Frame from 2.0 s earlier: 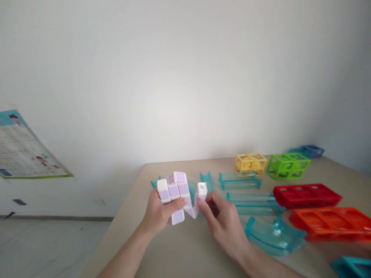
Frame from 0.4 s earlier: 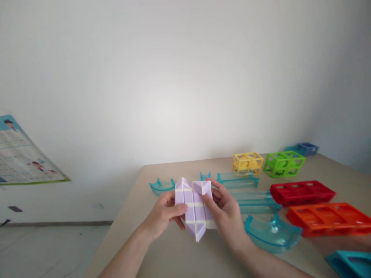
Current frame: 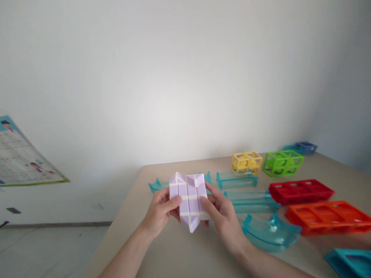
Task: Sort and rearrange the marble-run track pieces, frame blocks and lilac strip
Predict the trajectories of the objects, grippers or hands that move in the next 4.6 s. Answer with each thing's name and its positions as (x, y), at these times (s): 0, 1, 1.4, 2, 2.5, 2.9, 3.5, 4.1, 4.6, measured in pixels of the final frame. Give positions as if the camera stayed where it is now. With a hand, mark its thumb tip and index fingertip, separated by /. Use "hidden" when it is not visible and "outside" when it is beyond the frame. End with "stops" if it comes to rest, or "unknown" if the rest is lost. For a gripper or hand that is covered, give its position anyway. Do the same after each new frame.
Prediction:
lilac and white snake puzzle strip: (189, 200) (185, 196) (187, 194) (191, 204) (191, 202) (205, 228) (213, 274) (198, 260) (200, 251)
left hand: (183, 198)/(187, 195) (179, 191)/(182, 188) (182, 195)/(181, 186) (182, 205)/(180, 195) (183, 206)/(188, 198) (190, 231)/(200, 221) (165, 193)/(174, 191) (171, 191)/(180, 192) (174, 190)/(182, 193)
right hand: (200, 195)/(197, 183) (195, 203)/(198, 182) (196, 199)/(192, 198) (205, 197)/(202, 183) (205, 205)/(205, 186) (215, 210)/(210, 196) (204, 255)/(187, 257) outside (189, 272)/(187, 263)

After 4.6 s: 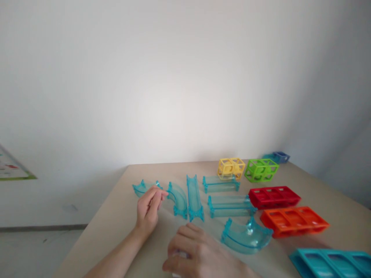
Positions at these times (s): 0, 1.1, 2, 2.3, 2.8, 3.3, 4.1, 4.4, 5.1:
lilac and white snake puzzle strip: (181, 256) (196, 248) stops
curved teal track piece: (143, 188) (143, 188) (148, 181) (154, 172) (157, 174) (161, 175) (156, 176) (158, 174) (154, 174)
curved teal track piece: (178, 199) (178, 199) (178, 199) (178, 199) (178, 199) (178, 199) (160, 162) (166, 164) (164, 169)
left hand: (159, 194)/(168, 197) (159, 194)/(162, 199) (147, 181)/(144, 176) (154, 174)/(150, 170) (151, 173)/(152, 169) (161, 180)/(165, 173) (158, 171)/(160, 169) (159, 172)/(160, 174) (165, 177)/(166, 168)
right hand: outside/(166, 272) (205, 231)/(196, 242) (177, 201)/(168, 203) (157, 186)/(156, 181) (160, 177)/(159, 171) (170, 182)/(172, 178) (161, 163)/(164, 161) (171, 160)/(174, 157) unknown

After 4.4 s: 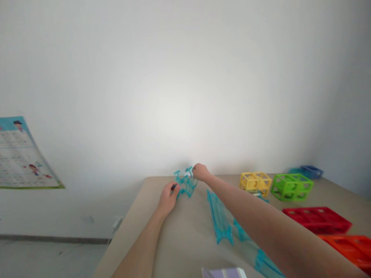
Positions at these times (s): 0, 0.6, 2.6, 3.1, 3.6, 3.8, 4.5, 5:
straight teal track piece: hidden hidden (245, 201) (188, 170) (163, 172) (171, 178) (173, 179) hidden
straight teal track piece: hidden hidden (244, 206) (190, 174) (205, 181) (204, 188) stops
straight teal track piece: (285, 234) (285, 234) (285, 234) (285, 234) (285, 234) (285, 234) (261, 226) (184, 171)
straight teal track piece: (241, 232) (241, 232) (241, 232) (241, 232) (241, 232) (241, 232) (263, 233) (187, 174)
left hand: (178, 185)/(179, 187) (184, 190)/(185, 180) (171, 194)/(174, 177) (187, 195)/(184, 179) (166, 182)/(164, 178) (168, 185)/(165, 179) (166, 182)/(166, 178) (180, 188)/(176, 176)

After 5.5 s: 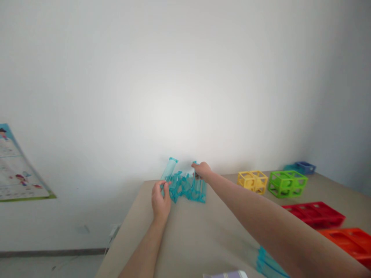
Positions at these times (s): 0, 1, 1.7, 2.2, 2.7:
straight teal track piece: (168, 173) (173, 185) (171, 183) stops
wide curved teal track piece: (270, 265) (257, 236) (177, 176) (201, 173) (197, 174)
left hand: (166, 185)/(165, 181) (170, 185)/(164, 176) (174, 186)/(170, 176) (176, 187)/(176, 180) (174, 187)/(174, 181)
right hand: (189, 167)/(191, 167) (252, 238)/(253, 234) (176, 170)/(177, 172) (196, 171)/(198, 171) unknown

